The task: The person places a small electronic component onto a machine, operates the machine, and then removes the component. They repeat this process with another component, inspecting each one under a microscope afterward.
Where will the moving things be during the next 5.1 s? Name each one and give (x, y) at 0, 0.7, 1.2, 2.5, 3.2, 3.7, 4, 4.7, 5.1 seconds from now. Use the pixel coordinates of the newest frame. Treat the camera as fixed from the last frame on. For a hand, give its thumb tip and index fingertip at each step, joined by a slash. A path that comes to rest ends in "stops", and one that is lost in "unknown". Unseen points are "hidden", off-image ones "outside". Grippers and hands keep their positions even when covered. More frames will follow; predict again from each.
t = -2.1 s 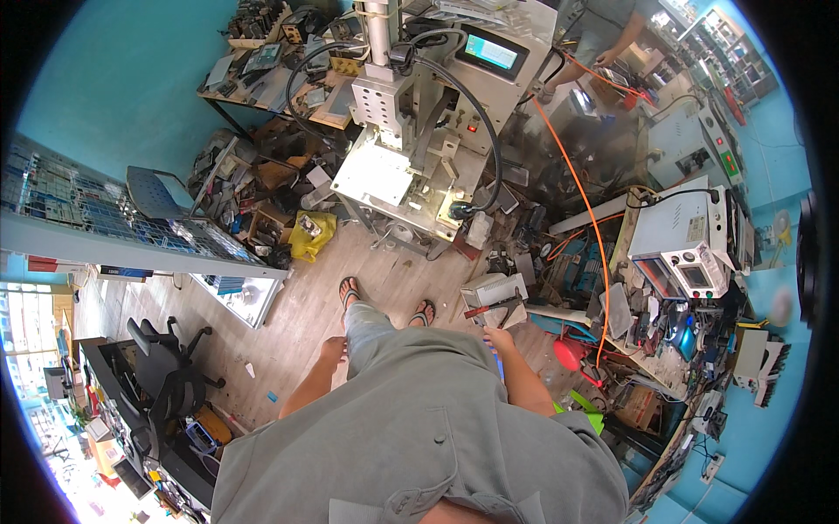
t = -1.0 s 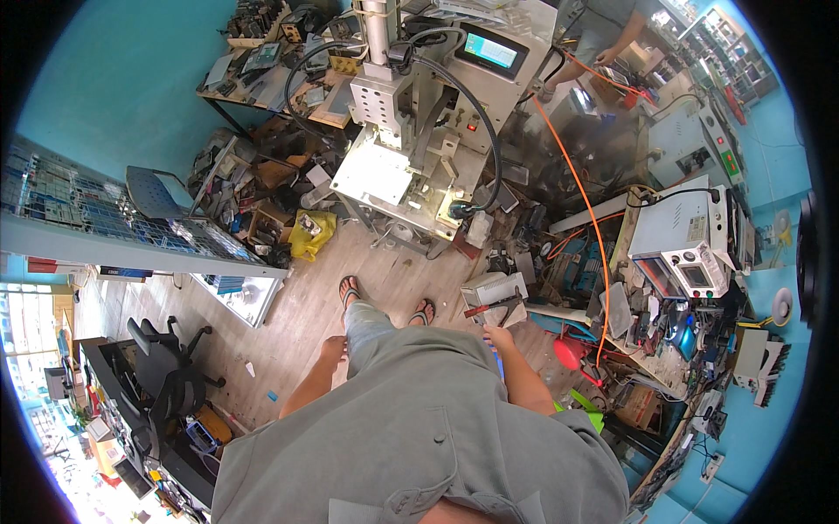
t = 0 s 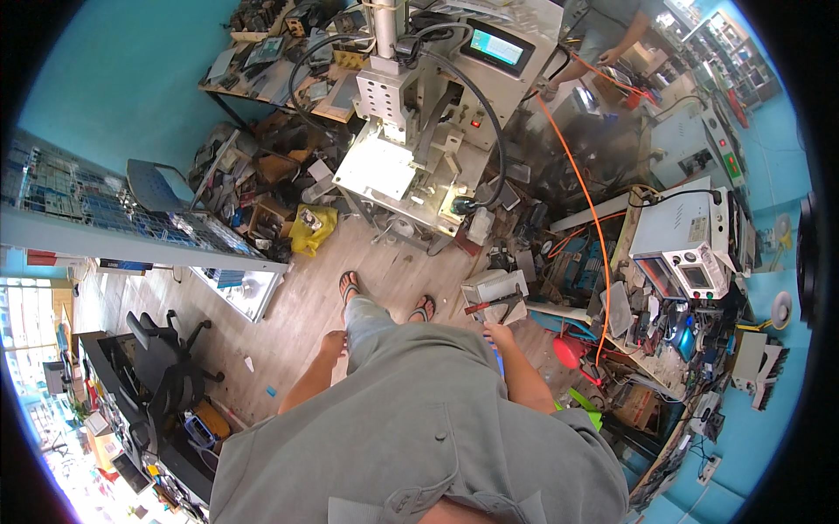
left hand: (346, 330)/(348, 333) (344, 321)/(346, 324) (331, 308)/(332, 304) (331, 245)/(331, 246) (381, 196)/(374, 188) (386, 195)/(372, 192) (389, 193)/(373, 192) stops
right hand: (482, 321)/(483, 325) (481, 320)/(481, 323) (467, 321)/(467, 326) (427, 344)/(424, 350) (423, 354)/(420, 361) stops

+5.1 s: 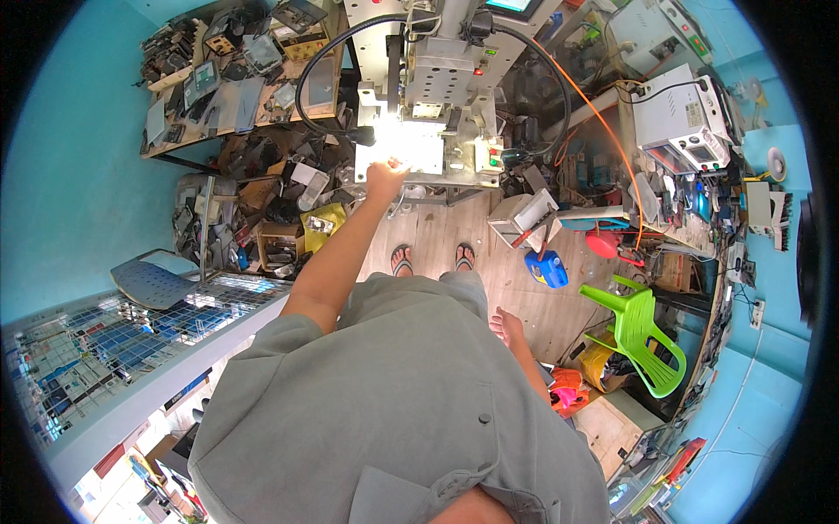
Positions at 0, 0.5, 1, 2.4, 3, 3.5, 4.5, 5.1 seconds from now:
left hand: (412, 166)/(397, 168) (412, 165)/(397, 170) (411, 166)/(396, 167) (409, 165)/(395, 170) (410, 165)/(395, 170) (407, 168)/(388, 174) (407, 172)/(387, 182) (407, 169)/(388, 182)
right hand: (497, 305)/(492, 313) (498, 305)/(493, 314) (498, 307)/(494, 313) (498, 305)/(494, 312) (513, 270)/(507, 275) (519, 138)/(510, 145) (490, 119)/(486, 132) (493, 111)/(493, 130)

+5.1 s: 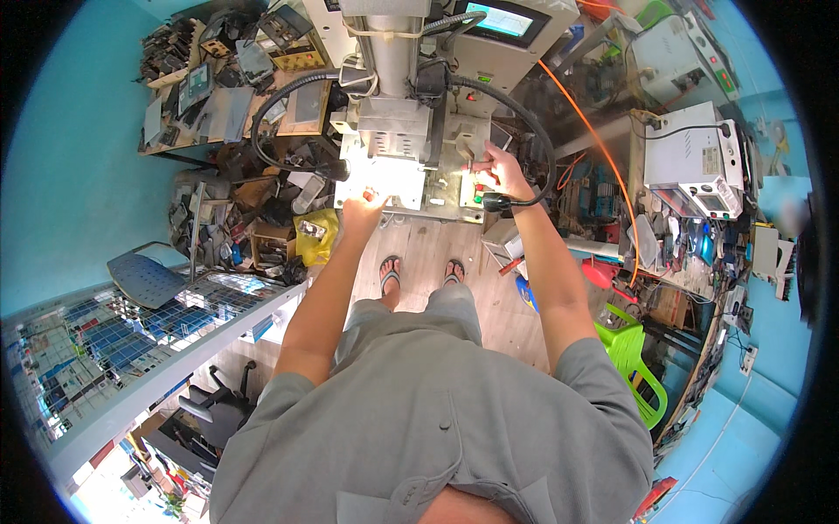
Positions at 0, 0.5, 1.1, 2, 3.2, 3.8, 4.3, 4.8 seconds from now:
left hand: (390, 195)/(371, 206) (392, 195)/(371, 207) (393, 197)/(373, 206) (396, 195)/(372, 204) (393, 195)/(377, 200) (387, 192)/(376, 197) (380, 192)/(376, 200) (376, 207)/(374, 211)
right hand: (488, 139)/(486, 160) (489, 137)/(490, 160) (490, 138)/(490, 159) (488, 139)/(468, 164) (497, 134)/(471, 163) (502, 163)/(498, 164) (483, 175)/(485, 168) (511, 191)/(509, 191)

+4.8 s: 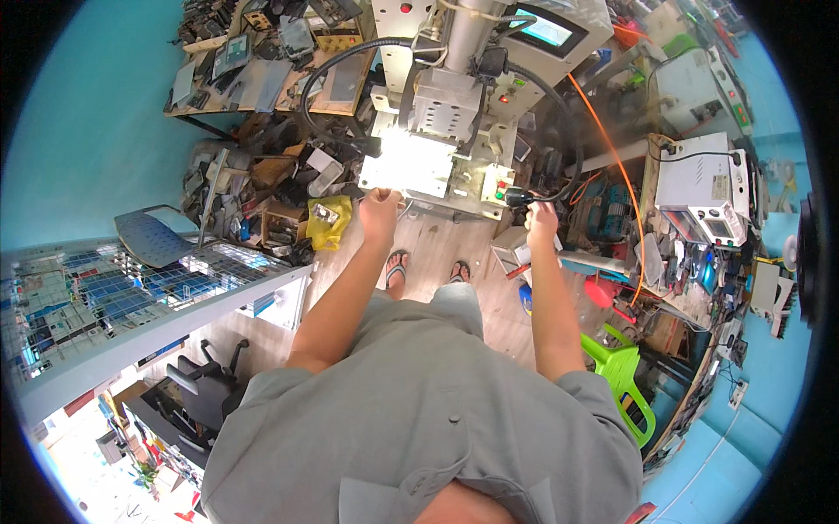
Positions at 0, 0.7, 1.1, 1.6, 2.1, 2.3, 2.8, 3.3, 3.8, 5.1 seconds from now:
black L-shaped flex cable with gold edge: hidden (508, 281) (507, 317) (502, 326) (478, 344) (466, 348) (451, 334) (449, 333) (453, 330) (453, 344)
left hand: (399, 191)/(395, 195) (434, 301)/(428, 293) (423, 342)/(416, 329) (405, 386)/(402, 352) (412, 346)/(439, 323) (420, 338)/(444, 325) (411, 318)/(432, 311) (410, 325)/(423, 312) (414, 327)/(422, 319) (417, 339)/(422, 333)
right hand: (528, 193)/(526, 194) (509, 331)/(518, 302) (520, 364)/(521, 344) (535, 370)/(524, 350) (514, 377)/(498, 361) (500, 379)/(484, 368) (482, 374)/(472, 357) (488, 369)/(476, 343) (496, 372)/(486, 338) (549, 369)/(540, 355)

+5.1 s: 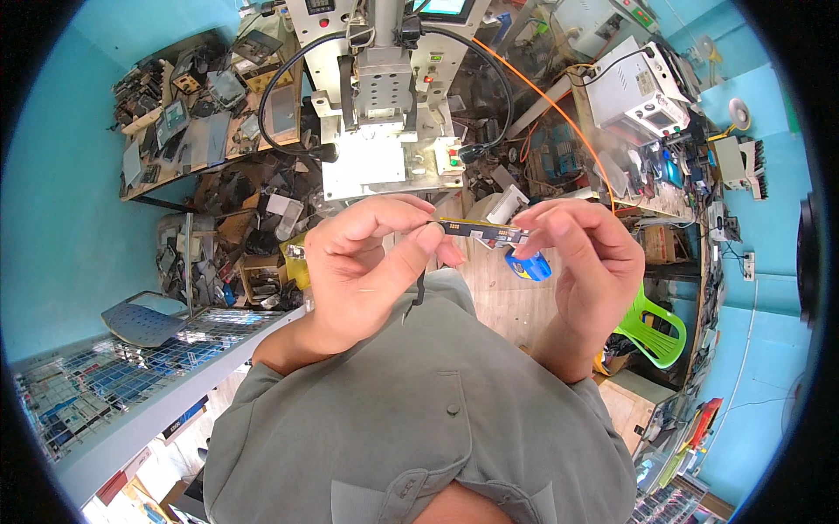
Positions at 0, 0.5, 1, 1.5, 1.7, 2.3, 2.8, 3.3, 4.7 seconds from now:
black L-shaped flex cable with gold edge: (465, 229) (462, 224) (468, 231) (485, 258) (445, 240) (263, 225) (296, 292) (315, 311) hidden
left hand: (432, 238)/(435, 228) (414, 220)/(432, 229) (434, 248)/(441, 227) (434, 258)/(450, 246) (397, 243)/(398, 226) (265, 250)/(263, 247) (306, 313)/(302, 308) (329, 332)/(325, 325) (383, 256)/(378, 249)
right hand: (557, 219)/(543, 212) (530, 263)/(524, 237) (536, 257)/(535, 226) (542, 252)/(548, 221) (542, 242)/(541, 214) (508, 146)/(492, 152) (422, 90)/(425, 98) (420, 76)/(417, 86) (498, 168)/(494, 171)

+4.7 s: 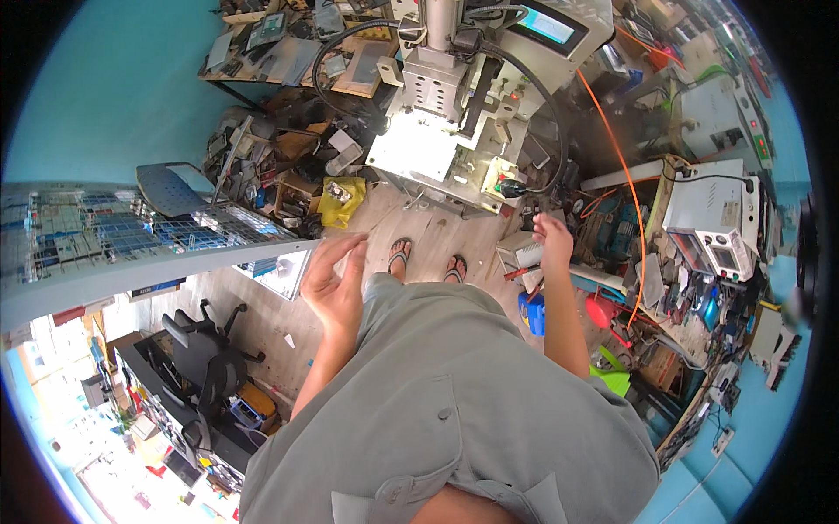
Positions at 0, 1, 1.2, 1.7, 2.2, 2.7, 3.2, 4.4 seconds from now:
black L-shaped flex cable with gold edge: hidden (576, 431) (591, 466) (631, 469) (687, 405) (699, 361) (697, 326) (703, 306)
left hand: (363, 247)/(360, 239) (559, 426)/(571, 421) (574, 469)/(586, 463) (628, 467)/(630, 462) (685, 412)/(684, 410) (699, 365)/(696, 363) (698, 327)/(694, 325) (704, 307)/(701, 302)
right hand: (543, 215)/(538, 216) (559, 433)/(573, 437) (577, 468)/(584, 469) (621, 478)/(623, 470) (675, 418)/(674, 410) (687, 388)/(683, 381) (701, 342)/(701, 339) (701, 321)/(713, 303)

